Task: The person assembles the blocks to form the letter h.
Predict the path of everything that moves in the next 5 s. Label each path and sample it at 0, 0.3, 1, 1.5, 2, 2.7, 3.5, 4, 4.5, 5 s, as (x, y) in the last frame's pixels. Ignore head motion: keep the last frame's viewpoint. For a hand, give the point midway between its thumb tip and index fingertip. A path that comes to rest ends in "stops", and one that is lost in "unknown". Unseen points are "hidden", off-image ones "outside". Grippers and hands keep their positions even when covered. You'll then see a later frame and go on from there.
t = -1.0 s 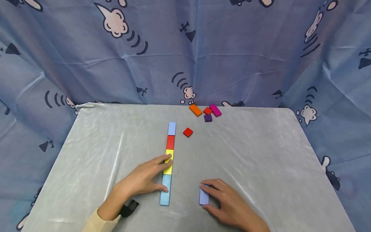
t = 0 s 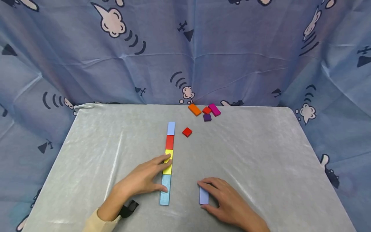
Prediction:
magenta rectangular block: (214, 110) (214, 110) (214, 110) (214, 110) (214, 110) (214, 110) (214, 111) (215, 114) stops
right hand: (205, 194) (206, 193) (212, 173) (215, 152) (217, 133) (217, 116) (220, 113) (219, 115) stops

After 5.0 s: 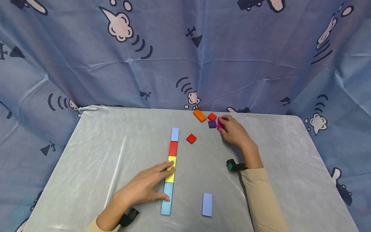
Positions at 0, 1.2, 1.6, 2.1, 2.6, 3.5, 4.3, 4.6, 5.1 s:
magenta rectangular block: (221, 124) (219, 140) (214, 149) (214, 162) (211, 172) (210, 179) (210, 181) stops
right hand: (225, 123) (224, 140) (219, 149) (218, 162) (215, 173) (214, 181) (215, 182) stops

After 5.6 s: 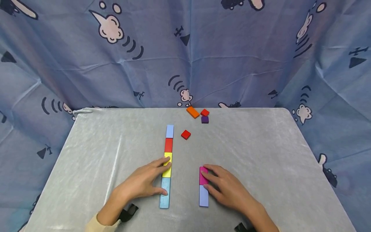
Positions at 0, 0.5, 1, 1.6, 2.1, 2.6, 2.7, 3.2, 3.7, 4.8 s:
right hand: (209, 179) (208, 186) (209, 187) (209, 187) (209, 187) (208, 181) (208, 179) (209, 170) (208, 159) (208, 135)

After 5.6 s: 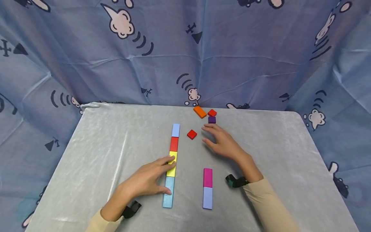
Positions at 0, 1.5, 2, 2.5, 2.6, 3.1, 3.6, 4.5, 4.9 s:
small red square block: (192, 135) (192, 136) (198, 143) (203, 153) (203, 155) (208, 160) (208, 162) stops
right hand: (209, 134) (195, 136) (202, 143) (206, 153) (207, 155) (211, 160) (212, 161) (213, 164) (214, 166)

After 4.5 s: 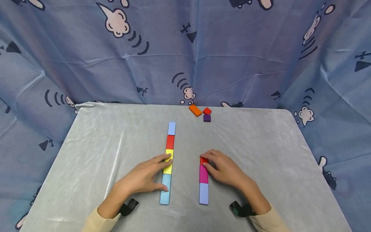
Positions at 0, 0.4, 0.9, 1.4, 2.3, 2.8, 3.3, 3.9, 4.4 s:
right hand: (208, 160) (209, 162) (210, 166) (210, 179) stops

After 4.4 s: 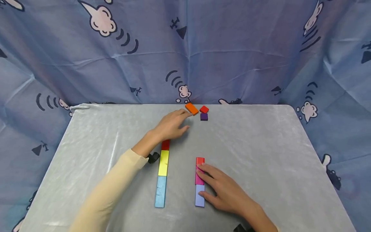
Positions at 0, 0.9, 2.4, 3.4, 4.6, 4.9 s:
orange rectangular block: (192, 109) (194, 111) (193, 117) (186, 141) (183, 150) (183, 150)
left hand: (198, 121) (202, 111) (199, 119) (195, 142) (191, 150) (190, 150)

